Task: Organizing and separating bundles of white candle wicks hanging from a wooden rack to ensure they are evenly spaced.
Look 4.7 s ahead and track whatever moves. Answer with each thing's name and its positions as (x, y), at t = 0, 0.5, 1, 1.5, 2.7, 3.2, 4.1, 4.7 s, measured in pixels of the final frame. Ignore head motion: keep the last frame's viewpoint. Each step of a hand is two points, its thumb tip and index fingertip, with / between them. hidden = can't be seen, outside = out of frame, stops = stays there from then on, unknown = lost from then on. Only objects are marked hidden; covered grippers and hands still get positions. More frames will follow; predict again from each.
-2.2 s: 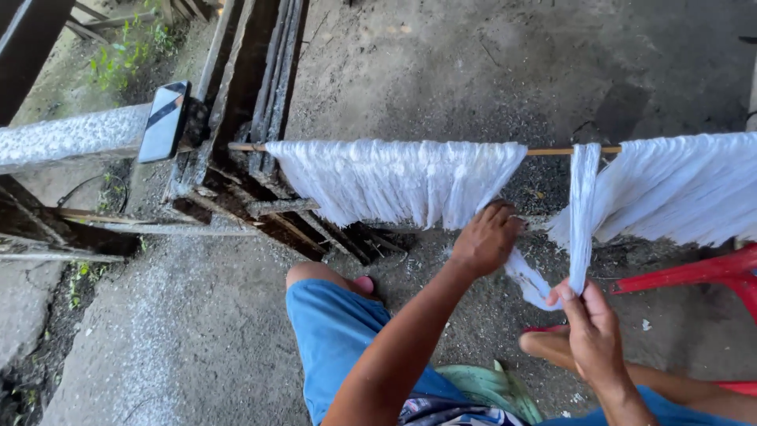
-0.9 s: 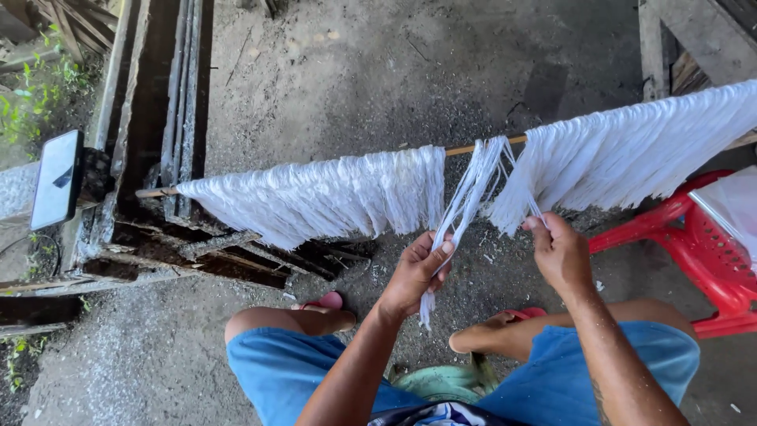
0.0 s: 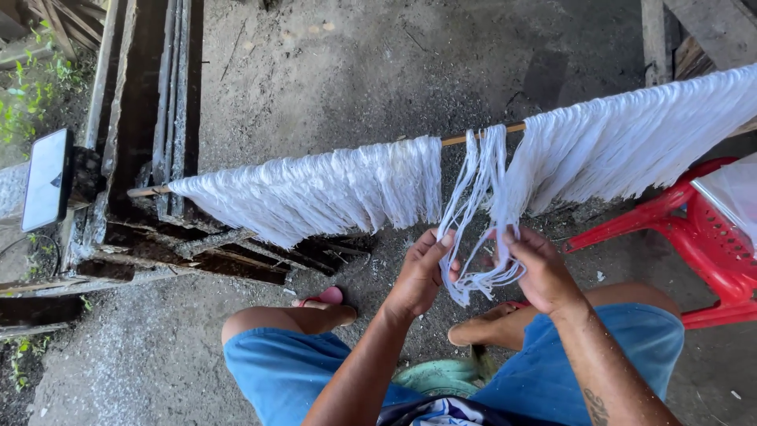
left hand: (452, 236)/(455, 237) (480, 258)/(473, 258) (471, 255)/(469, 254) (487, 238)/(482, 241) (450, 252)/(457, 259) (449, 263)/(449, 260) (451, 279)/(454, 275) (474, 288)/(462, 295)
right hand: (507, 235)/(499, 237) (510, 239)/(507, 240) (496, 246)/(498, 247) (487, 244)/(490, 242) (484, 245)/(485, 241) (475, 248)/(463, 242) (482, 258)/(480, 258) (475, 262)/(472, 262)

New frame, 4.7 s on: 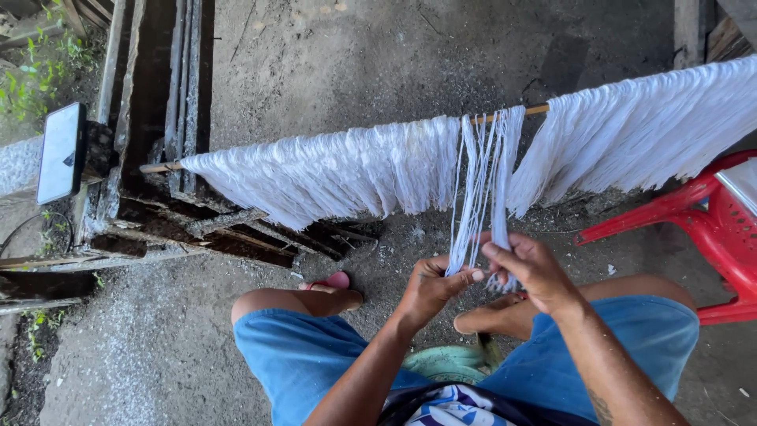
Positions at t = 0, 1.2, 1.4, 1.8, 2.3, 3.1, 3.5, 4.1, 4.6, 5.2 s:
small bundle of white candle wicks: (490, 193) (500, 191) (505, 190) (495, 190) (498, 185) (490, 184) (492, 183) (498, 184) (486, 180) (496, 186)
left hand: (485, 275)/(473, 281) (437, 247)/(435, 248) (415, 243)/(417, 250) (470, 254)/(463, 249) (462, 244)/(458, 246) (453, 241)/(453, 249) (452, 249)/(449, 256) (438, 243)/(441, 246) (451, 248)/(456, 254) (428, 250)/(423, 252)
right hand: (488, 249)/(484, 249) (489, 231)/(483, 230) (504, 230)/(504, 236) (482, 239)/(477, 251) (487, 235)/(482, 235) (458, 231)/(461, 236) (462, 239)/(463, 243) (478, 238)/(472, 236) (452, 235)/(452, 231) (481, 236)/(477, 236)

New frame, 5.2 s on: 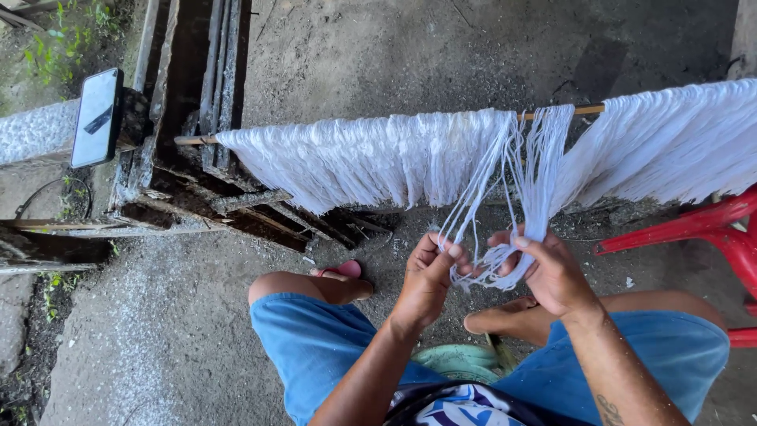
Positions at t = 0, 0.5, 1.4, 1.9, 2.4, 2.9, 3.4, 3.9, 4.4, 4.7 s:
small bundle of white candle wicks: (536, 187) (525, 187) (538, 194) (529, 194) (526, 192) (524, 187) (534, 188) (525, 192) (517, 191) (530, 192)
left hand: (459, 247)/(453, 248) (477, 262)/(476, 269) (460, 274)/(467, 292) (492, 250)/(487, 253) (482, 241)/(484, 238) (503, 236)/(498, 241) (470, 244)/(475, 253) (476, 271)/(492, 283) (463, 274)/(464, 274) (454, 278)/(453, 284)
right hand: (515, 238)/(510, 237) (490, 249)/(488, 252) (515, 242)/(514, 247) (495, 262)/(495, 259) (498, 262)/(499, 262) (497, 233)/(498, 234) (517, 231)/(513, 238) (480, 244)/(479, 254) (470, 249)/(474, 263) (509, 244)/(509, 245)

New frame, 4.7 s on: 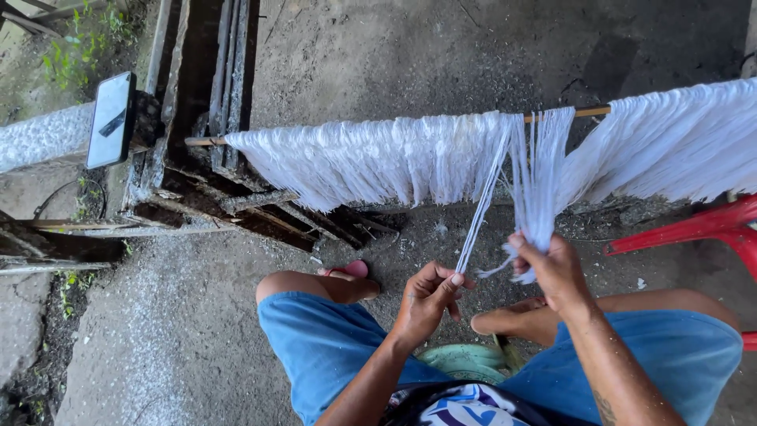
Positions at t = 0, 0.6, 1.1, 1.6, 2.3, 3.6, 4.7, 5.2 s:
small bundle of white candle wicks: (537, 189) (525, 193) (523, 192) (523, 195) (525, 195) (543, 189) (598, 192) hidden
left hand: (460, 275)/(459, 281) (465, 272)/(469, 277) (475, 276)/(472, 281) (480, 285)/(478, 288) (469, 279)/(467, 282) (468, 243)/(482, 253) (439, 256)/(444, 247) (131, 129)/(73, 130)
right hand: (516, 241)/(515, 243) (489, 257)/(485, 257) (487, 266)/(480, 254) (482, 274)/(481, 274) (498, 273)/(496, 279) (524, 235)/(515, 237) (564, 238)/(557, 244) unknown

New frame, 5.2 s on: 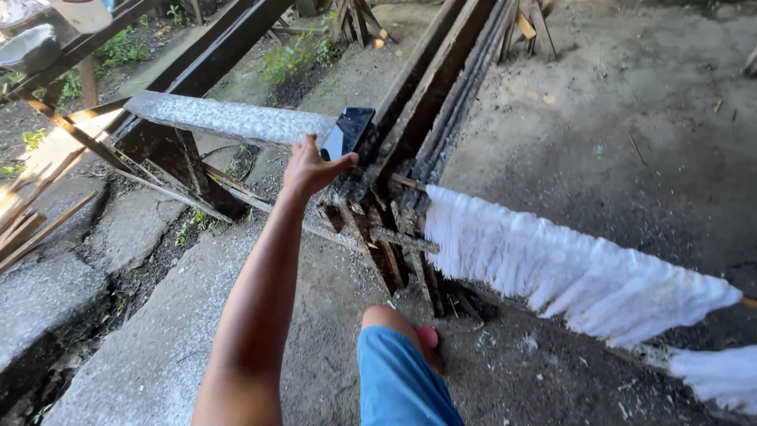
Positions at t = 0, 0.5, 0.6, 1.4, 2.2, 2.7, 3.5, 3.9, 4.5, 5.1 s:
black smartphone: (345, 135) (358, 137) (412, 170) (550, 315) (337, 145) (335, 140) (331, 136) (346, 139) stops
small bundle of white candle wicks: hidden hidden hidden hidden hidden hidden hidden (736, 348) (737, 357) (740, 370)
left hand: (360, 156)/(313, 137) (370, 176)/(331, 143) (416, 219)/(375, 167) (545, 370)/(517, 292) (354, 181)/(309, 150) (353, 175)/(309, 147) (347, 148)/(297, 116) (510, 242)/(512, 209) (678, 310)/(701, 294) (674, 310)/(700, 285)

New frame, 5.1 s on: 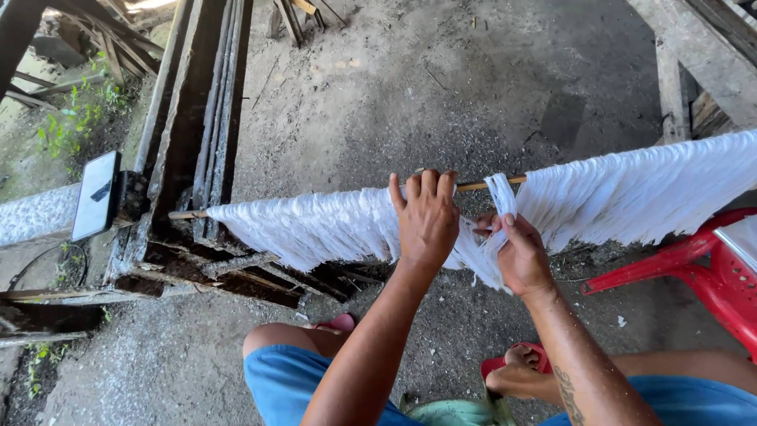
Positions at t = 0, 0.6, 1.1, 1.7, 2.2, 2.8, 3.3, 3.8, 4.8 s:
small bundle of white candle wicks: (498, 225) (496, 219) (502, 220) (505, 230) (508, 249) (502, 251) (497, 239) stops
left hand: (447, 204)/(449, 178) (445, 210)/(451, 164) (448, 203)/(451, 179) (455, 210)/(456, 173) (466, 250)/(468, 238) (495, 288)/(492, 285) (469, 282)/(470, 287) (506, 286)/(502, 273) (503, 305)/(497, 305)
right hand: (510, 214)/(497, 231) (504, 197)/(500, 195) (510, 197)/(507, 204) (490, 263)/(479, 270) (498, 324)/(486, 323) (517, 282)/(515, 283) (557, 272)/(546, 272) (492, 343)/(483, 339) (512, 274)/(505, 268)

